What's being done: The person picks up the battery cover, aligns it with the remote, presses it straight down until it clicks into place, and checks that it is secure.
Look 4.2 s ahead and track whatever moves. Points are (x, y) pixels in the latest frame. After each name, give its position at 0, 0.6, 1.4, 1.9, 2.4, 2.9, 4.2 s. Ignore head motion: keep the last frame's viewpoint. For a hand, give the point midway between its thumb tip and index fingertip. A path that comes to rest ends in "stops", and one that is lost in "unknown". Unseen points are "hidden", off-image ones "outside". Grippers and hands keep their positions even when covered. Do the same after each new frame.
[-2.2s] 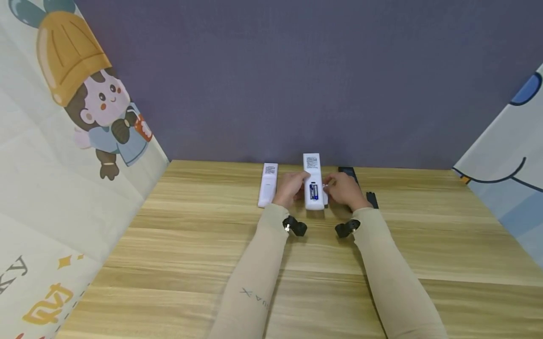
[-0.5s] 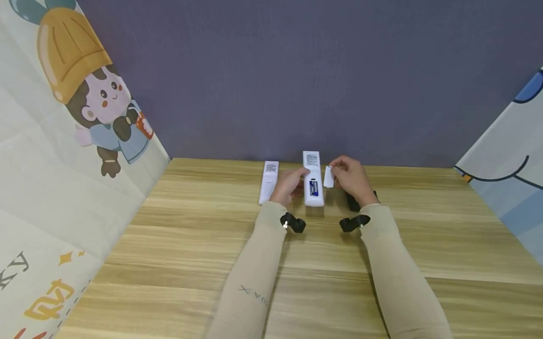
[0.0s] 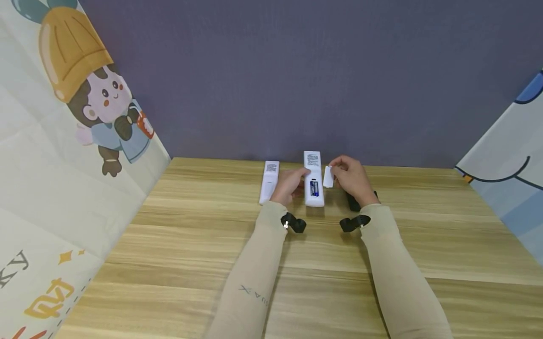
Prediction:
white battery cover: (328, 177) (327, 177) (323, 178) (321, 179) (320, 181) (318, 185) (315, 188)
right hand: (335, 167) (333, 167) (330, 168) (328, 168) (326, 171) (322, 173) (319, 178)

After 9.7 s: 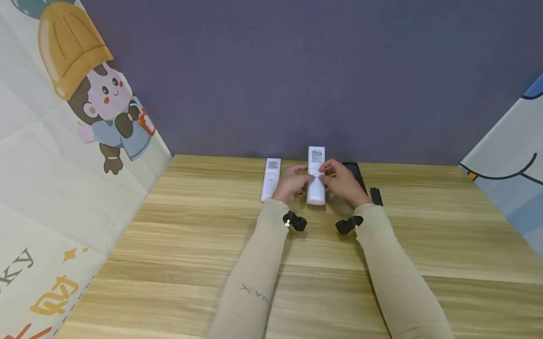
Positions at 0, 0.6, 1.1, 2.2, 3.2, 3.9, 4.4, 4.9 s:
left hand: (314, 172) (313, 172) (310, 177) (308, 181) (310, 182) (312, 178) stops

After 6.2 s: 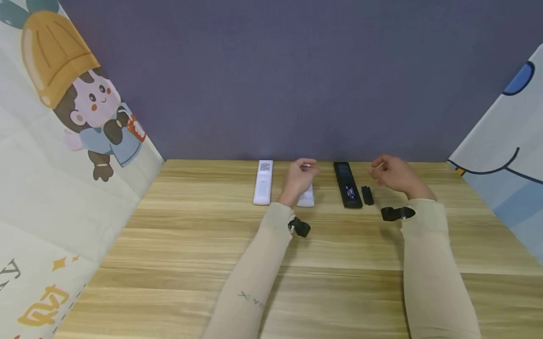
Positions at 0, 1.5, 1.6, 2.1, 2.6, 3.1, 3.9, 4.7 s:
left hand: (323, 164) (353, 182) (353, 182) (353, 183) (352, 182) (358, 189) (351, 183) (347, 184)
right hand: (374, 168) (371, 188) stops

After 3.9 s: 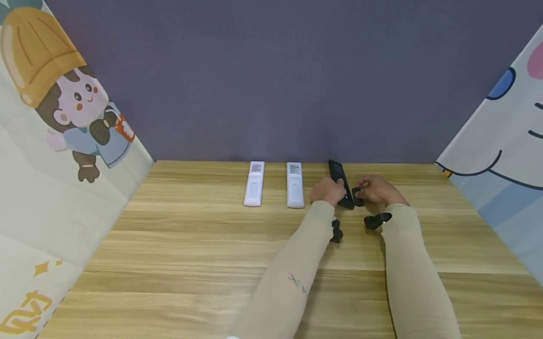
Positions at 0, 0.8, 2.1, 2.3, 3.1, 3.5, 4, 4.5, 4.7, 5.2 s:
black battery cover: (358, 197) (358, 197) (359, 197) (358, 197) (361, 191) (364, 184) (363, 179) (360, 179) stops
right hand: (360, 192) (360, 192) (361, 192) (360, 192) (366, 182) (369, 173) (369, 168) (366, 166) stops

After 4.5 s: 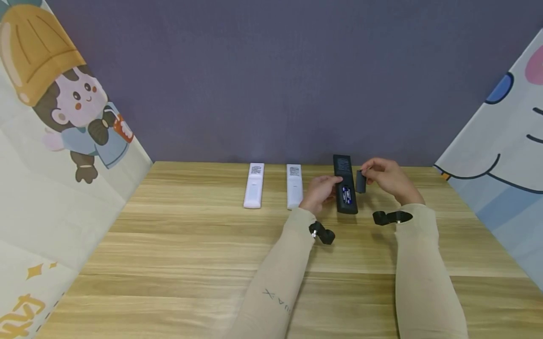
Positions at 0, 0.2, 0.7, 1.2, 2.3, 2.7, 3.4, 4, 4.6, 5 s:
black battery cover: (361, 182) (360, 182) (357, 183) (354, 184) (350, 191) (350, 191) (349, 194) (349, 195) stops
right hand: (366, 169) (365, 169) (364, 170) (361, 172) (357, 178) (358, 179) (355, 180) (353, 181) stops

